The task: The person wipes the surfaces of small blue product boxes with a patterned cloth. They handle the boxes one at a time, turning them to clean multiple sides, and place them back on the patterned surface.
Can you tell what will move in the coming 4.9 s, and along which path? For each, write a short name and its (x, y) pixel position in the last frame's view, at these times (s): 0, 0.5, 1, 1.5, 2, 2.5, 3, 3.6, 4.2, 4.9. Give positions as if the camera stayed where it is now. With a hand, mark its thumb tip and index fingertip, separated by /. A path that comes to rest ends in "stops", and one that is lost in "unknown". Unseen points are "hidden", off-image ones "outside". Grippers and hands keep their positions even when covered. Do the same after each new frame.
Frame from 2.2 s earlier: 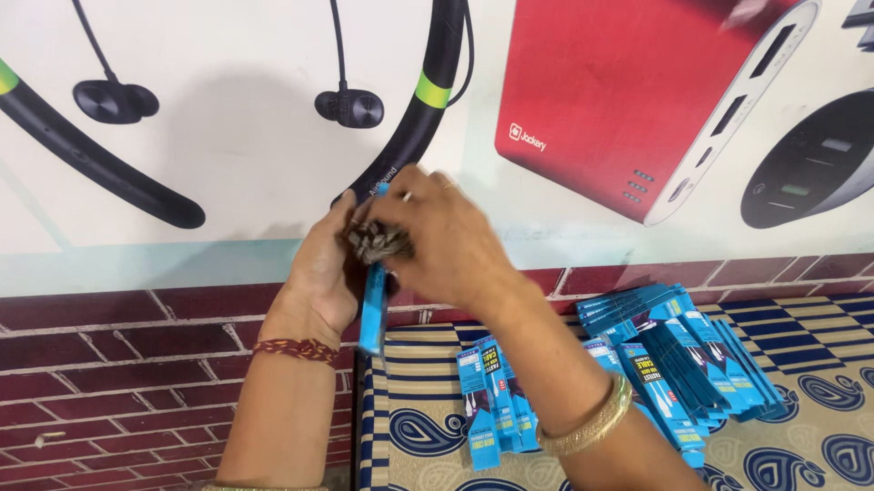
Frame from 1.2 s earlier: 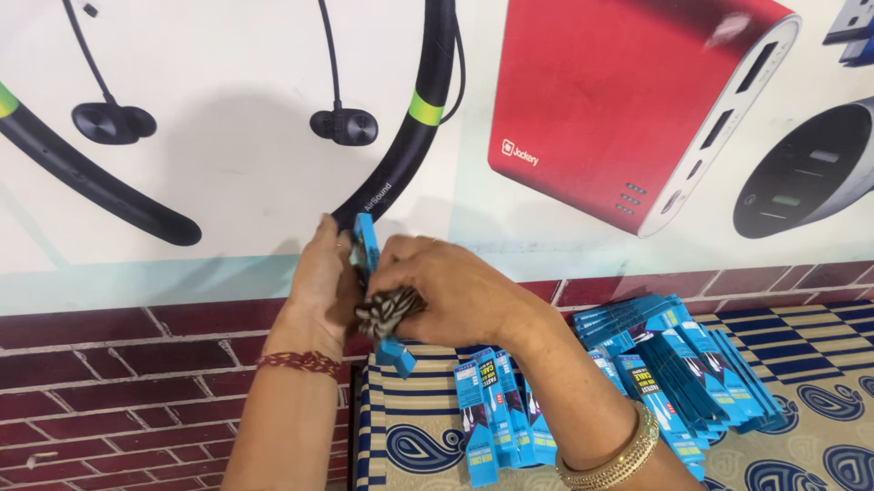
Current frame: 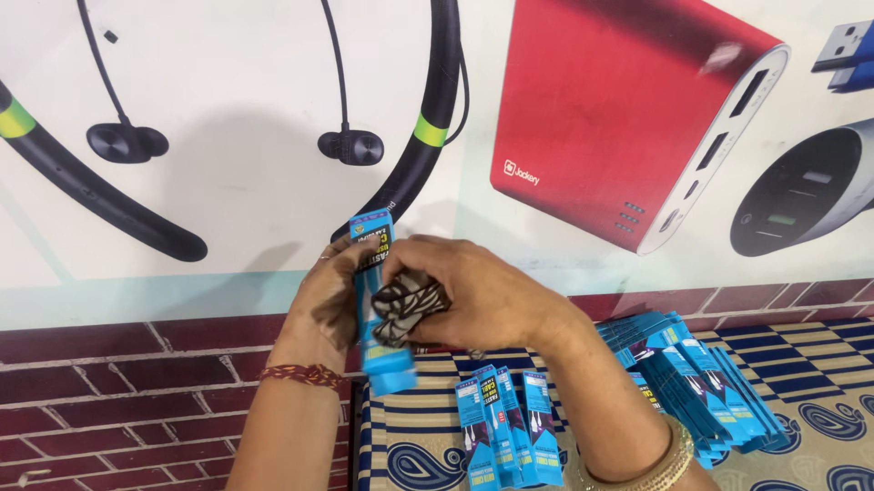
brown patterned cloth: (407, 306) (404, 215) (389, 333) (375, 284) (394, 239) (394, 333) (411, 222) (378, 300) (387, 261) (406, 245)
blue cable box: (380, 303) (403, 311) (375, 293) (385, 315) (398, 315) (363, 284) (400, 312) (365, 286) (379, 307) (390, 327)
left hand: (371, 239)/(372, 234) (372, 232)/(401, 233) (351, 221)/(377, 229) (346, 235)/(366, 237) (366, 230)/(392, 236) (332, 212)/(369, 220) (375, 225)/(401, 230) (340, 214)/(355, 208) (349, 236)/(370, 216) (366, 263)/(371, 232)
right hand: (413, 340)/(391, 288) (400, 235)/(402, 199) (400, 354)/(372, 319) (381, 304)/(364, 260) (393, 265)/(388, 217) (403, 366)/(384, 326) (402, 243)/(409, 199) (377, 332)/(372, 275) (384, 290)/(383, 237) (390, 268)/(397, 234)

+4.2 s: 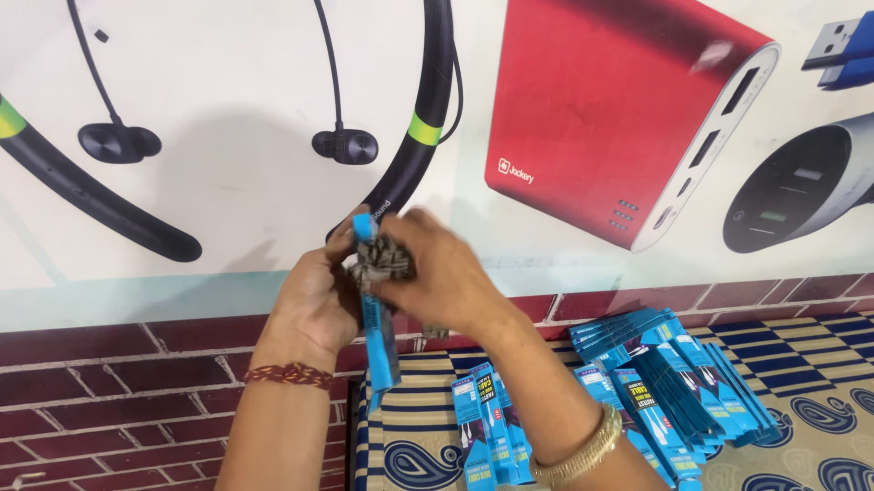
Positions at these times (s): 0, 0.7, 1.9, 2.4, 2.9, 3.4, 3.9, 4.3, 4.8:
brown patterned cloth: (382, 262) (401, 246) (391, 311) (386, 251) (419, 295) (434, 254) (443, 255) stops
blue cable box: (376, 308) (387, 328) (373, 299) (409, 341) (353, 313) (373, 343) (355, 317) (381, 335) (373, 330)
left hand: (345, 238)/(365, 217) (362, 264)/(367, 234) (325, 245)/(341, 242) (363, 246)/(388, 248) (329, 233)/(352, 239) (405, 282)/(405, 280) (382, 236)/(386, 255) (415, 274)/(415, 266) (394, 276)/(412, 261)
right hand: (379, 291)/(378, 239) (386, 269)/(392, 235) (405, 332)/(384, 292) (396, 266)/(391, 228) (418, 323)/(405, 285) (414, 257)/(412, 255) (420, 258)/(424, 259) (420, 262)/(424, 253) (420, 268)/(429, 261)

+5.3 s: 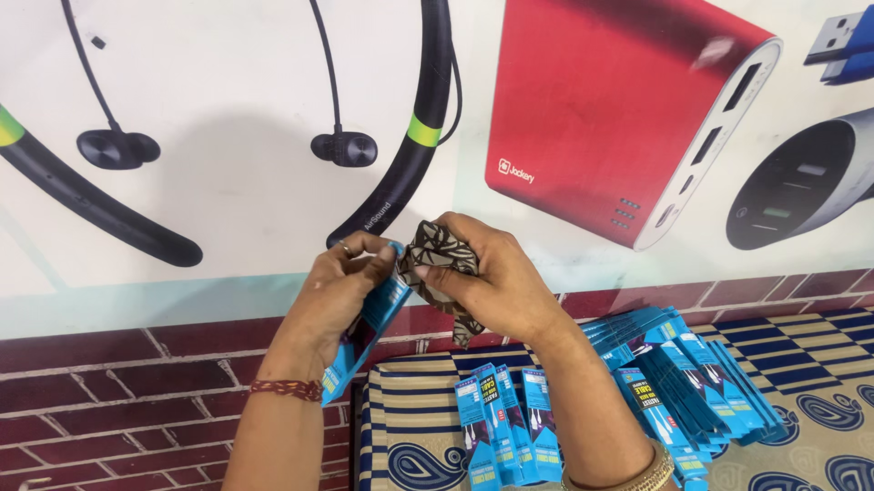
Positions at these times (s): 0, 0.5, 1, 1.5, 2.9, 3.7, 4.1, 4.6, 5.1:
brown patterned cloth: (440, 262) (430, 259) (399, 310) (398, 271) (424, 274) (394, 266) (472, 221) (409, 269) (418, 281)
blue cable box: (366, 325) (366, 322) (347, 282) (383, 319) (342, 258) (347, 232) (350, 261) (346, 256) (352, 253)
left hand: (391, 251)/(397, 259) (371, 237)/(378, 234) (311, 207)/(329, 224) (367, 223)/(382, 233) (314, 238)/(347, 233) (334, 211)/(368, 214) (326, 234)/(355, 228) (324, 229)/(361, 224) (336, 231)/(371, 225)
right hand: (420, 272)/(426, 265) (407, 269)/(415, 235) (374, 339)/(377, 299) (378, 291)/(386, 247) (402, 294)/(417, 245) (393, 288)/(389, 235) (451, 210)/(466, 182) (391, 298)/(386, 244) (402, 309)/(390, 254)

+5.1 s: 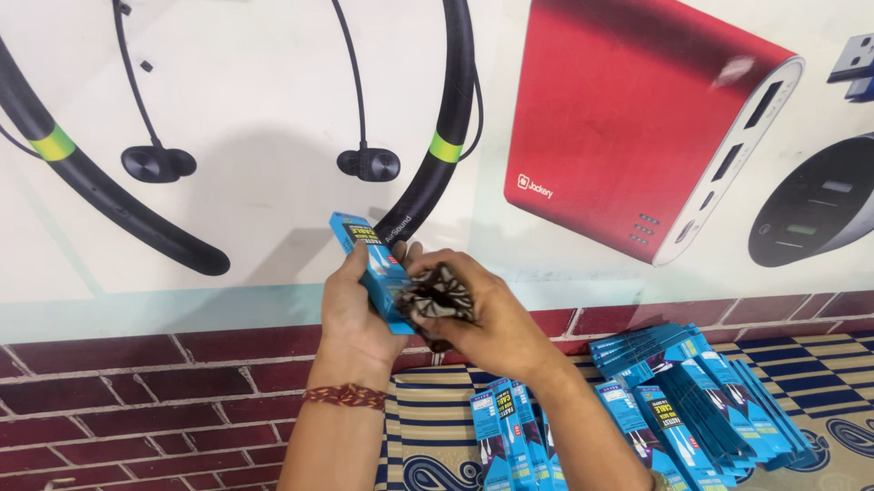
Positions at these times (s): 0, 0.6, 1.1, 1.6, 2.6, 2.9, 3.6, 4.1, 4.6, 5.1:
brown patterned cloth: (437, 299) (509, 318) (503, 334) (513, 333) (488, 324) (470, 325) (463, 321) (484, 297) (498, 277) (504, 278)
blue cable box: (374, 270) (435, 348) (444, 376) (449, 363) (452, 428) stops
blue cable box: (489, 445) (489, 445) (489, 445) (489, 445) (479, 380) (471, 329) (471, 321) (475, 333) stops
left hand: (356, 247)/(390, 242) (425, 344)/(432, 340) (430, 385)/(415, 363) (477, 385)/(446, 368) (472, 334)/(492, 337) (449, 315)/(473, 313) (446, 298)/(473, 293) (471, 289)/(491, 293) (471, 283)/(493, 292) (481, 290)/(498, 299)
right hand: (421, 326)/(410, 271) (497, 338)/(494, 302) (491, 353)/(492, 322) (498, 351)/(499, 324) (481, 332)/(483, 297) (471, 337)/(472, 298) (469, 335)/(469, 290) (472, 307)/(487, 269) (492, 292)/(498, 252) (498, 286)/(505, 249)

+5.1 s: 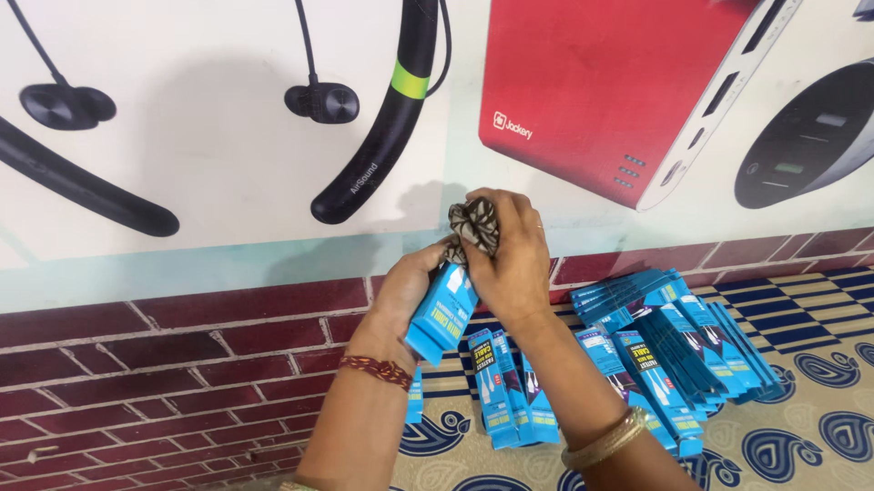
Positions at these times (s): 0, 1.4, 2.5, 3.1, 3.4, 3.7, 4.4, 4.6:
brown patterned cloth: (474, 226) (401, 273) (423, 247) (424, 252) (416, 241) (413, 261) (376, 293) (416, 245)
blue cable box: (451, 293) (428, 281) (412, 307) (409, 311) (402, 304) (403, 312) (407, 279) (400, 304)
left hand: (453, 242)/(472, 251) (401, 237)/(421, 237) (408, 262)/(430, 256) (410, 258)/(436, 256) (401, 250)/(427, 251) (396, 261)/(427, 257) (380, 244)/(413, 241) (399, 246)/(423, 245)
right hand: (468, 236)/(475, 194) (407, 285)/(399, 233) (417, 267)/(418, 211) (407, 269)/(420, 215) (397, 239)/(415, 206) (399, 265)/(410, 227) (360, 298)/(365, 257) (398, 240)/(411, 204)

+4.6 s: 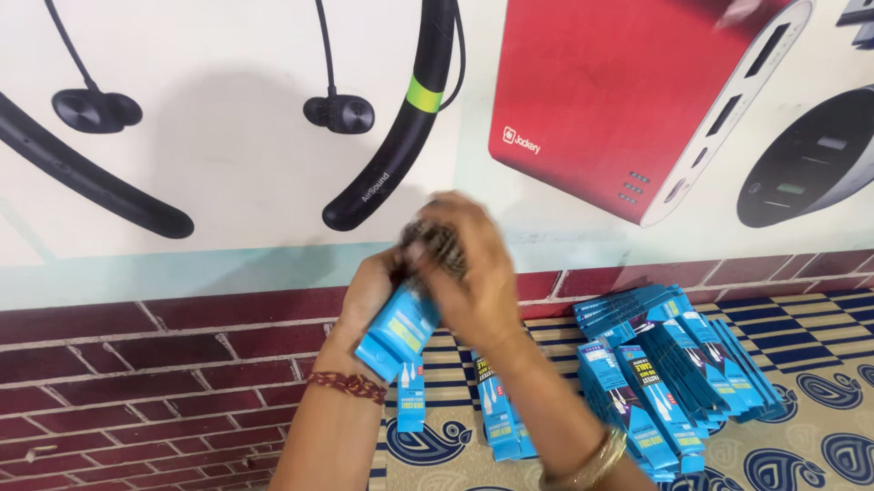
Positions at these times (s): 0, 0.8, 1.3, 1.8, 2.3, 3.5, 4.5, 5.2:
brown patterned cloth: (432, 250) (462, 214) (421, 308) (414, 262) (443, 228) (432, 216) (377, 300) (401, 306)
blue cable box: (412, 306) (426, 307) (414, 262) (402, 286) (417, 290) (401, 292) (358, 277) (344, 284)
left hand: (410, 250)/(433, 250) (418, 261)/(449, 266) (398, 244)/(418, 221) (388, 246)/(419, 243) (420, 252)/(439, 240) (403, 238)/(423, 244) (343, 228)/(377, 239) (307, 236)/(352, 239)
right hand: (415, 244)/(428, 211) (452, 205)/(462, 176) (411, 319)/(397, 286) (409, 279)/(401, 238) (430, 244)/(429, 205) (412, 231)/(418, 200) (356, 335)/(350, 291) (383, 335)/(361, 298)

